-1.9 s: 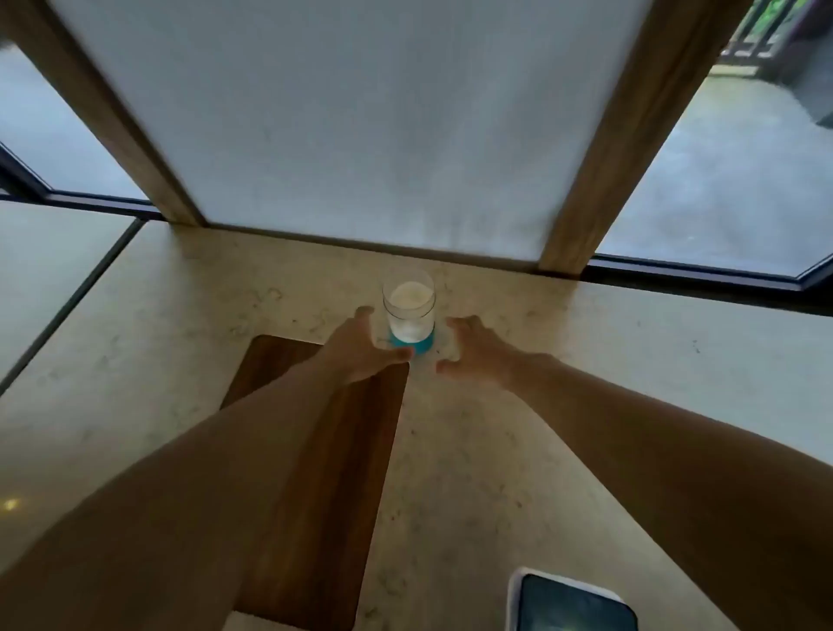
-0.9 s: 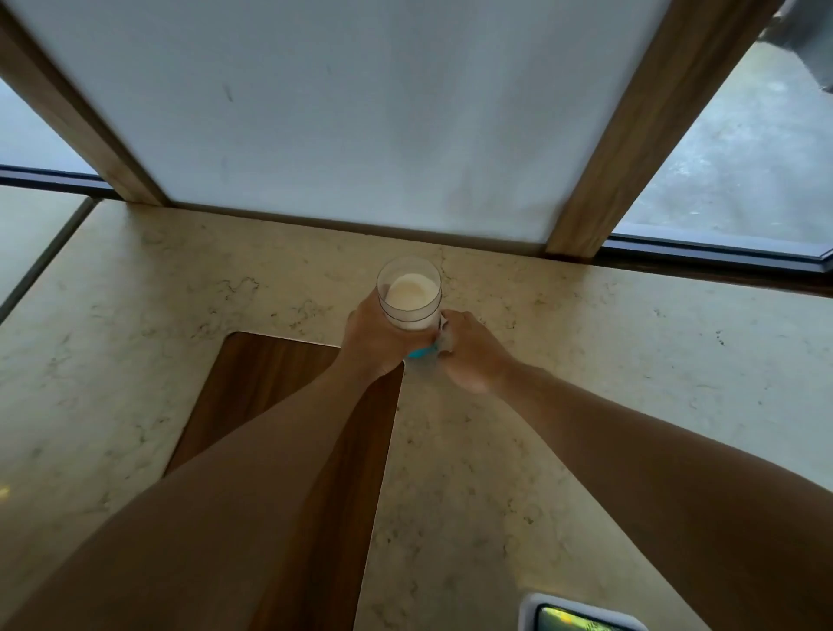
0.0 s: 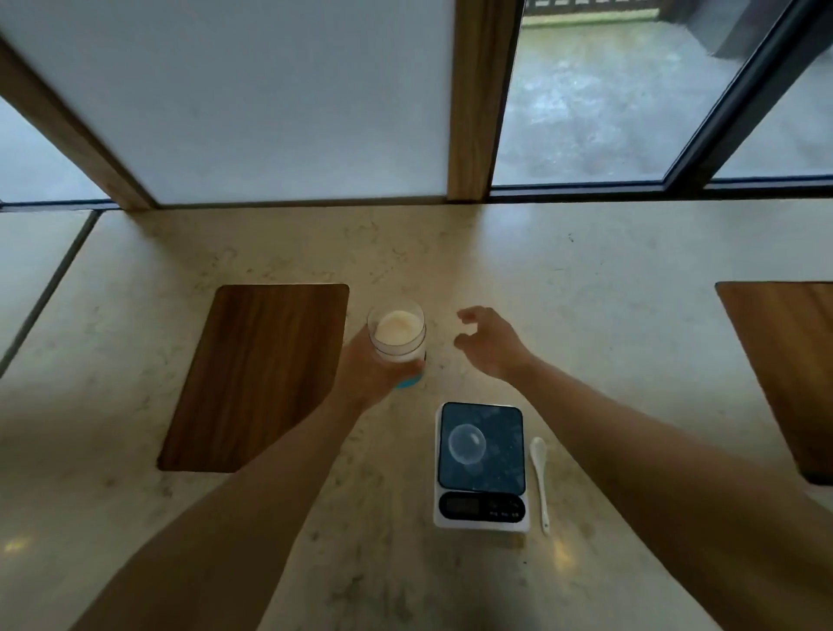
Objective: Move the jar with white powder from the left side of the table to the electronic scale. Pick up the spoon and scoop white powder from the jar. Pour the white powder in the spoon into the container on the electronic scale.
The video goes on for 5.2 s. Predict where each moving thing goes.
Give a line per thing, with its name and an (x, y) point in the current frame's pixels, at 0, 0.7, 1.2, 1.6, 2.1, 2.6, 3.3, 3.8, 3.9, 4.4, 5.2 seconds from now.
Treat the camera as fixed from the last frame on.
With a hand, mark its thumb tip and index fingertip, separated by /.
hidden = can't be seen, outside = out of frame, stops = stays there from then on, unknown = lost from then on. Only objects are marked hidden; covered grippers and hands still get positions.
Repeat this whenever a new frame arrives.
clear powder jar with blue base: (398, 341) (405, 404) (406, 408) (406, 413) (410, 404) (419, 410) (423, 416) (422, 428) (422, 428) (415, 422) (384, 427)
white plastic spoon: (541, 480) (541, 480) (542, 480) (539, 479) (558, 410) (479, 397) (451, 419) (448, 434) (448, 435) (449, 424) (490, 430)
left hand: (427, 366)/(411, 324) (435, 435)/(406, 382) (435, 441)/(409, 386) (436, 448)/(407, 391) (435, 441)/(411, 388) (435, 448)/(417, 398) (432, 445)/(407, 389) (434, 459)/(410, 402) (433, 461)/(411, 402) (431, 453)/(403, 401) (406, 462)/(379, 417)
right hand: (458, 338)/(460, 313) (540, 467)/(539, 467) (537, 503)/(548, 525) (540, 508)/(550, 532) (559, 433)/(556, 446) (511, 416)/(518, 424) (467, 419)/(478, 426) (466, 422)/(475, 441) (466, 421)/(475, 446) (477, 411)/(483, 436) (523, 425)/(525, 448)

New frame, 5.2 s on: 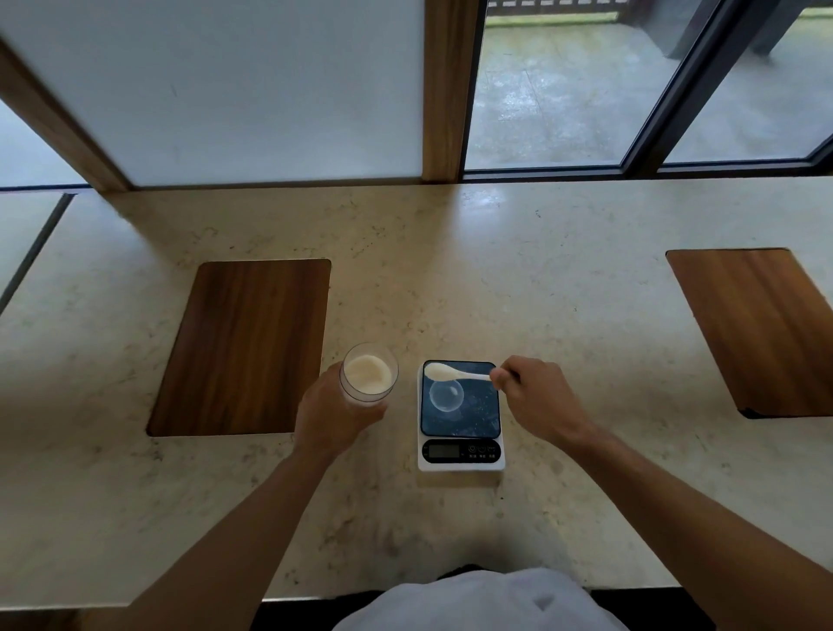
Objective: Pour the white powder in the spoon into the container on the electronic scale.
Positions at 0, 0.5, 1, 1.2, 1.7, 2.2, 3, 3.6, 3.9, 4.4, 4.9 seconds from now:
clear powder jar with blue base: (370, 376) (378, 378) (382, 381) (383, 382) (389, 382) (396, 388) (407, 393) (404, 387) (398, 384) (388, 383) (385, 385)
white plastic spoon: (467, 376) (473, 394) (471, 390) (470, 389) (473, 389) (425, 380) (426, 392) (426, 388) (432, 382) (451, 364) (475, 390)
left hand: (391, 406)/(365, 367) (399, 408)/(371, 367) (401, 411)/(374, 368) (403, 411)/(377, 370) (407, 415)/(383, 372) (410, 414)/(392, 374) (420, 419)/(400, 373) (416, 414)/(395, 369) (413, 410)/(395, 370) (407, 413)/(388, 372) (403, 416)/(378, 377)
right hand: (496, 367)/(499, 387) (492, 383)/(498, 402) (487, 381)/(494, 393) (486, 381)/(495, 397) (487, 394)/(497, 403) (446, 385)/(457, 392) (444, 389)/(445, 390) (442, 376)/(446, 395) (454, 370)/(457, 385) (482, 358)/(483, 376) (500, 383)/(503, 399)

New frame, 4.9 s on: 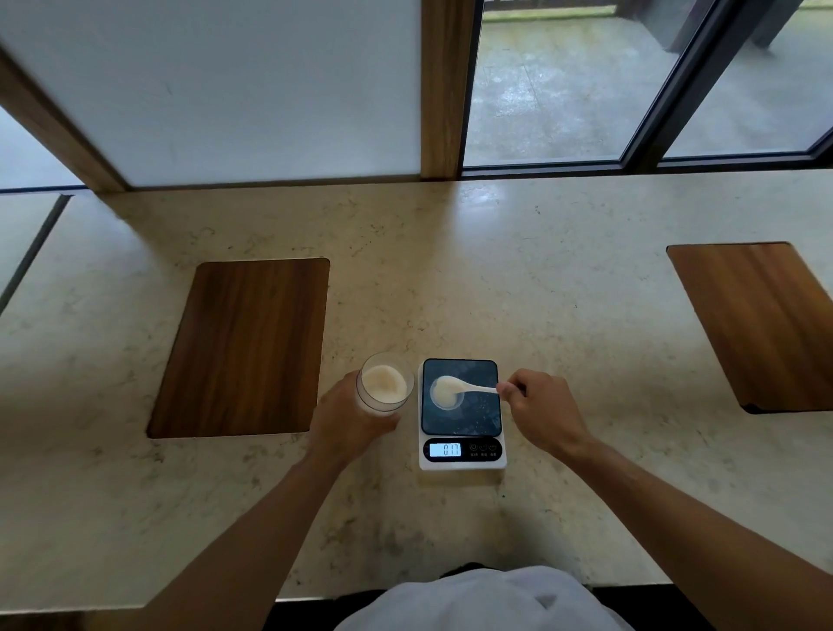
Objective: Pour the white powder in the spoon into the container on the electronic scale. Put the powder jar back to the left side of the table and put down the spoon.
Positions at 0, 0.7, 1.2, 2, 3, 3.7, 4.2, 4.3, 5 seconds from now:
clear powder jar with blue base: (385, 385) (388, 387) (391, 387) (399, 389) (402, 389) (384, 355) (367, 297) (364, 280) (331, 207)
white plastic spoon: (475, 389) (474, 389) (477, 381) (421, 389) (419, 391) (405, 345) (394, 280) (390, 267) (364, 201)
left hand: (403, 415)/(378, 377) (405, 420)/(384, 380) (410, 420)/(391, 378) (409, 416)/(394, 376) (416, 415)/(395, 372) (402, 379)/(377, 349) (392, 315)/(364, 294) (387, 293)/(360, 279) (356, 216)/(321, 206)
right hand: (501, 381)/(503, 398) (490, 382)/(497, 390) (494, 385)/(503, 396) (436, 390)/(446, 393) (431, 380)/(443, 392) (424, 344)/(435, 354) (417, 282)/(415, 293) (414, 272)/(411, 286) (381, 212)/(374, 222)

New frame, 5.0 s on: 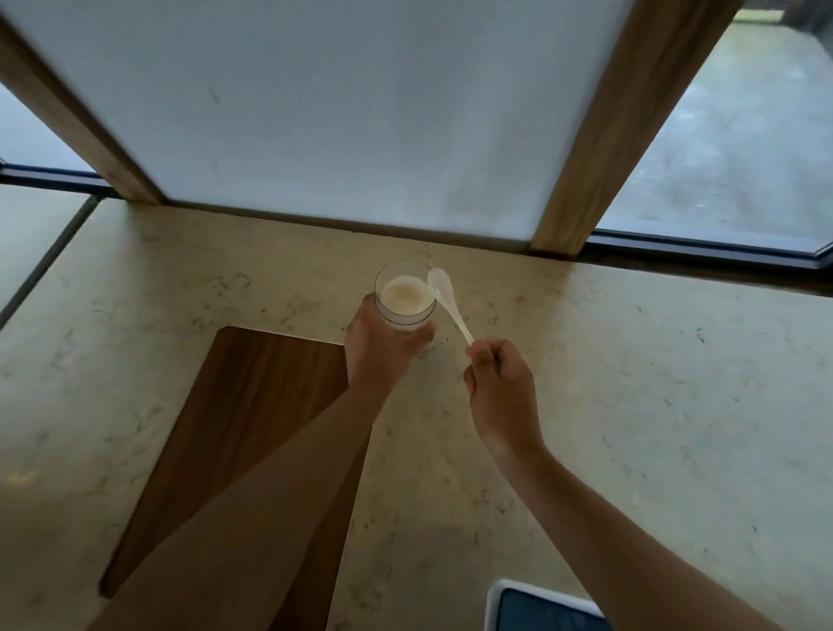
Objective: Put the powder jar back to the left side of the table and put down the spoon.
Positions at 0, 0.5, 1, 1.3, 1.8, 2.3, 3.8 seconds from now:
clear powder jar with blue base: (405, 302) (385, 298) (387, 303) stops
white plastic spoon: (458, 320) (461, 333) (473, 348) (497, 389) (617, 549) outside outside
left hand: (438, 323)/(391, 294) (421, 318)/(376, 288) (422, 339)/(364, 295) (442, 396)/(366, 342) (502, 592)/(427, 470) outside/(444, 574) outside/(442, 630)
right hand: (482, 344)/(467, 357) (476, 356)/(463, 364) (480, 370)/(467, 375) (508, 414)/(496, 419) (620, 578)/(611, 581) outside outside

